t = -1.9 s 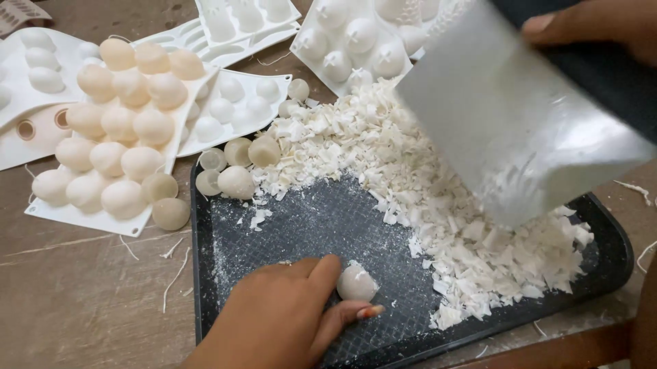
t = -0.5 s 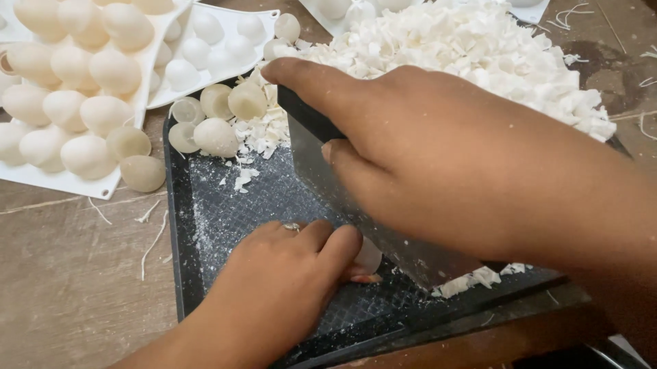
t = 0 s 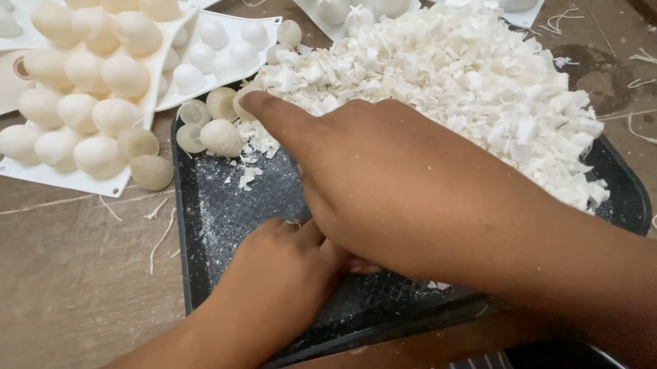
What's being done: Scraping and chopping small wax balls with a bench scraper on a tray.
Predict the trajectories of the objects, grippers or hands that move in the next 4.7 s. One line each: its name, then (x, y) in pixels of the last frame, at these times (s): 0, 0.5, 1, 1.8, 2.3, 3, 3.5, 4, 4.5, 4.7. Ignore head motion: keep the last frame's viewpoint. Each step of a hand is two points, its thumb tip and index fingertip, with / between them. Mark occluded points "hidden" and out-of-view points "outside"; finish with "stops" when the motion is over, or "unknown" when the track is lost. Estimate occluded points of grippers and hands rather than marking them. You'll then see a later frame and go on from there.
metal bench scraper with black handle: (352, 181) (363, 183) (373, 166) (331, 175) (381, 165) (362, 165) (341, 170) (393, 154) (366, 152) (350, 158)
left hand: (350, 267)/(348, 261) (360, 267)/(333, 253) (348, 263)/(335, 248) (349, 261)/(338, 243) (355, 263)/(339, 247) (348, 262)/(341, 248) (358, 265)/(341, 251) (354, 269)/(341, 251) (359, 264)/(339, 250) (353, 264)/(335, 249)
right hand: (323, 201)/(263, 95) (346, 132)/(307, 53) (354, 117)/outside (331, 152)/(292, 69) (365, 112)/(326, 16) (346, 111)/(312, 46) (336, 137)/(298, 49) (381, 103)/(375, 97) (358, 100)/(349, 59) (346, 109)/(315, 41)

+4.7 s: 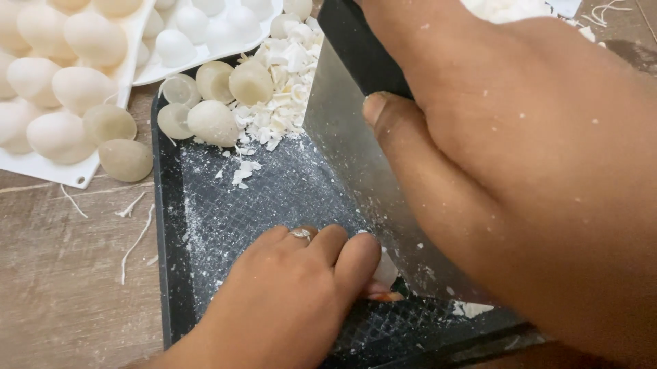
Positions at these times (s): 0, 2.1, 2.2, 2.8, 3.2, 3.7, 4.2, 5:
metal bench scraper with black handle: (385, 169) (528, 86) (528, 87) (520, 98) (472, 141) (417, 203) (379, 188) (399, 198)
small translucent white wax ball: (383, 270) (389, 282) (389, 282) (384, 282) (383, 278) (388, 274) stops
left hand: (368, 287)/(347, 268) (368, 308)/(405, 251) (367, 308)/(406, 251) (380, 310)/(355, 263) (383, 314)/(367, 262) (397, 312)/(355, 270) (399, 309)/(358, 272) (399, 309)/(365, 272)
right hand: (386, 107)/(351, 14) outside/(587, 16) outside/(587, 16) (518, 7)/(525, 35) (459, 69)/(459, 57) (415, 153)/(370, 30) (400, 187)/(344, 55) (422, 174)/(355, 42)

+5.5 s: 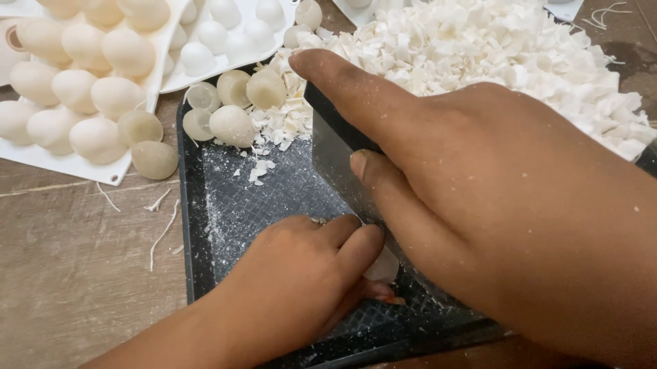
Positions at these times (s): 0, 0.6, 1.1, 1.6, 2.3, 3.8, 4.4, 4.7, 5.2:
metal bench scraper with black handle: (349, 169) (336, 167) (328, 171) (400, 195) (335, 154) (326, 156) (402, 177) (399, 175) (357, 170)
left hand: (385, 295)/(365, 253) (384, 297)/(366, 253) (385, 298)/(366, 254) (383, 296)/(362, 261) (384, 286)/(359, 258) (392, 296)/(362, 251) (404, 295)/(353, 264) (413, 301)/(351, 269) (409, 306)/(352, 270)
right hand: (372, 171)/(315, 48) (361, 178)/(309, 67) (353, 170)/(316, 62) (378, 143)/(348, 43) (356, 157)/(318, 52) (352, 162)/(304, 43) (393, 130)/(357, 21) (400, 128)/(366, 13) (373, 149)/(329, 36)

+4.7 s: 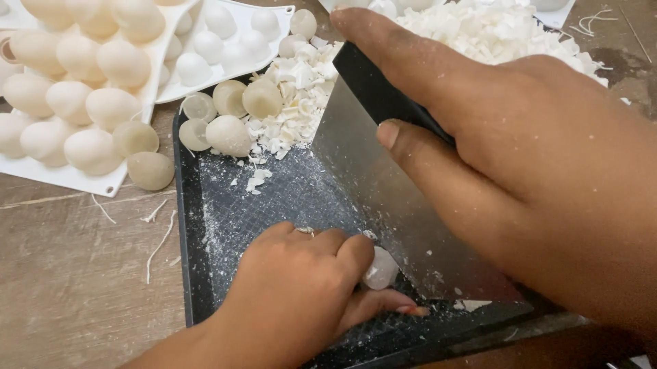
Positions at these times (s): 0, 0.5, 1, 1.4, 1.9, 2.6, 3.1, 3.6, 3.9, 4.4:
metal bench scraper with black handle: (395, 184) (353, 180) (369, 193) (367, 181) (324, 159) (383, 189) (398, 177) (369, 184) (327, 148) (410, 205)
left hand: (411, 313)/(347, 280) (407, 318)/(348, 281) (408, 325)/(349, 279) (415, 326)/(350, 287) (415, 327)/(347, 286) (421, 327)/(353, 280) (419, 326)/(349, 284) (421, 322)/(354, 279) (426, 320)/(359, 285) (384, 295)/(346, 263)
right hand: (397, 137)/(360, 18) (369, 159)/(322, 42) (372, 162)/(335, 56) (393, 146)/(333, 18) (357, 177)/(303, 58) (381, 157)/(338, 46) (405, 133)/(349, 26) (381, 153)/(341, 53) (353, 172)/(313, 76) (398, 195)/(387, 84)

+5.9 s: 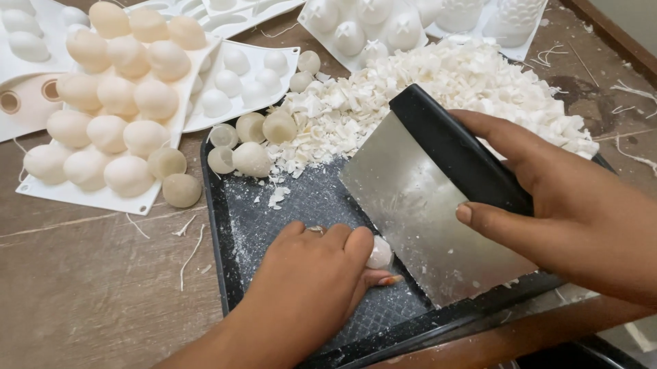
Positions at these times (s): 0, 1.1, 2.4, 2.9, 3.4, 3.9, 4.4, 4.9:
metal bench scraper with black handle: (441, 200) (384, 197) (483, 133) (509, 79) (401, 171) (393, 171) (346, 175) (364, 177)
left hand: (386, 277)/(350, 263) (374, 270)/(355, 258) (379, 279)/(347, 268) (375, 276)/(348, 263) (377, 272)/(345, 263) (382, 261)/(349, 258) (365, 257)/(354, 248) (377, 265)/(355, 260)
right hand: (454, 217)/(451, 133) (425, 234)/(400, 128) (500, 135)/(485, 66) (521, 91)/(527, 76) (439, 190)/(414, 113) (425, 188)/(397, 112) (400, 217)/(353, 132) (380, 202)/(342, 120)

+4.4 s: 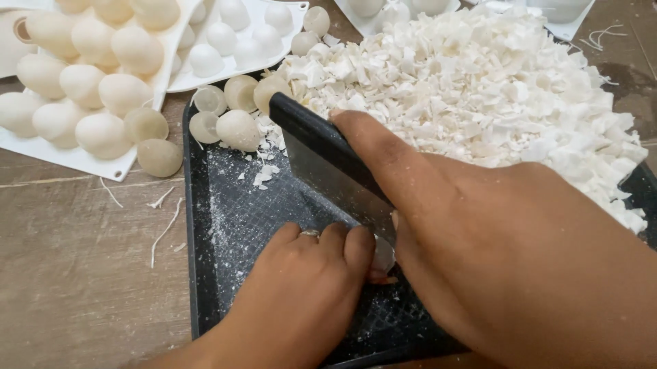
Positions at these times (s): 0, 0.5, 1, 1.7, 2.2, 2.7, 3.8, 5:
metal bench scraper with black handle: (344, 174) (369, 177) (401, 174) (403, 170) (421, 165) (395, 172) (434, 170) (316, 158)
small translucent white wax ball: (382, 255) (384, 266) (383, 265) (382, 262) (388, 263) (382, 264) (392, 263) (368, 236)
left hand: (362, 270)/(349, 258) (374, 283)/(349, 274) (386, 286)/(345, 277) (386, 285)/(346, 274) (390, 288)/(348, 276) (388, 287)/(349, 272) (392, 286)/(348, 275) (356, 256)/(335, 249)
right hand: (410, 236)/(358, 118) (385, 214)/(347, 100) (432, 189)/(410, 94) (439, 189)/(414, 77) (454, 196)/(424, 85) (436, 199)/(402, 89) (459, 201)/(454, 111) (380, 227)/(324, 97)

